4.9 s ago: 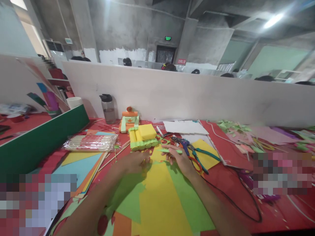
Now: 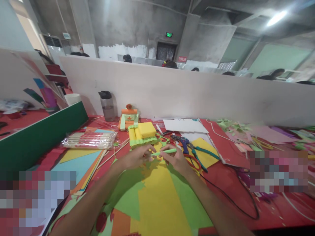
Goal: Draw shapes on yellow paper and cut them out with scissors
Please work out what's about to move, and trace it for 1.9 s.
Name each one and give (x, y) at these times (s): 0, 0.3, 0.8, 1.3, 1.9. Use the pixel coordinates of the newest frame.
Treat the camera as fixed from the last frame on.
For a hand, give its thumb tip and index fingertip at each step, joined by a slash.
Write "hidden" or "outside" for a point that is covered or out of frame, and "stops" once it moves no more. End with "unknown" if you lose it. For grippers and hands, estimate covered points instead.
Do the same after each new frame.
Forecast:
scissors with red and yellow handles: (190, 163) (190, 163) (190, 163) (190, 163) (177, 160)
left hand: (154, 159)/(155, 155) (156, 158)/(157, 157) (158, 155)/(157, 157) (155, 153)/(153, 158) (147, 151)/(147, 152)
right hand: (160, 152)/(161, 153) (160, 151)/(158, 153) (159, 151)/(159, 154) (158, 153)/(157, 154) (169, 147)/(169, 146)

